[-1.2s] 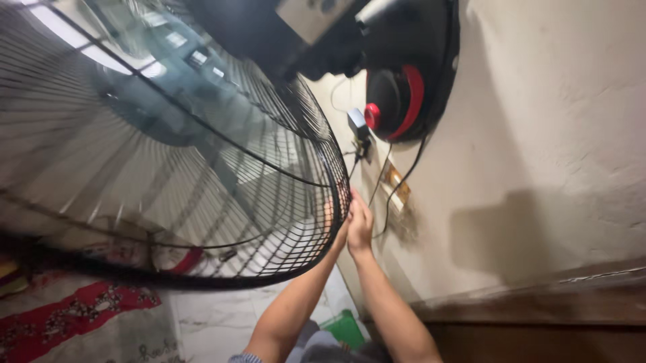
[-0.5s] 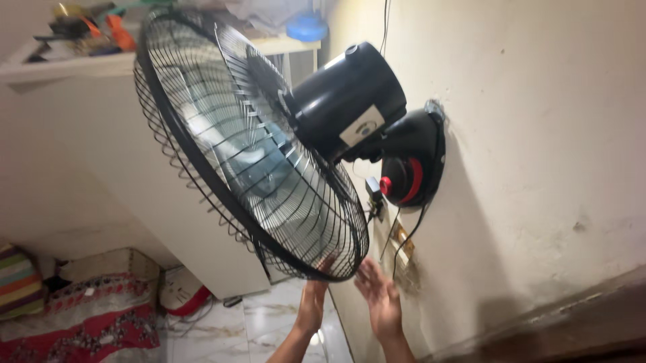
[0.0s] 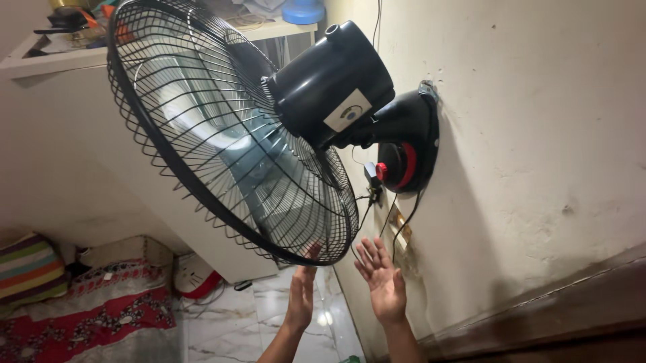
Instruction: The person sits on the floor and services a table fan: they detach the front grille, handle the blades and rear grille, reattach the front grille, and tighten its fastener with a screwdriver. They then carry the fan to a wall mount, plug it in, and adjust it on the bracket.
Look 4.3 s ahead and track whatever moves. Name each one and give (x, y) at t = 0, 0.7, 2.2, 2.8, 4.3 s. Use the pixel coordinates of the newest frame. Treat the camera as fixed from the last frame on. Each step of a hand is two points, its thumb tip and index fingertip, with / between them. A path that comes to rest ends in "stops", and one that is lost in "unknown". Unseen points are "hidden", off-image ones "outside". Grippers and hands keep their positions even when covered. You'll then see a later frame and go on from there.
left hand: (295, 275)/(312, 247) (301, 255)/(331, 226) (267, 316)/(296, 288) (272, 259)/(297, 242) (302, 214)/(298, 214)
right hand: (400, 271)/(376, 239) (407, 251)/(372, 218) (345, 323)/(334, 290) (324, 261)/(315, 239) (301, 219)/(306, 213)

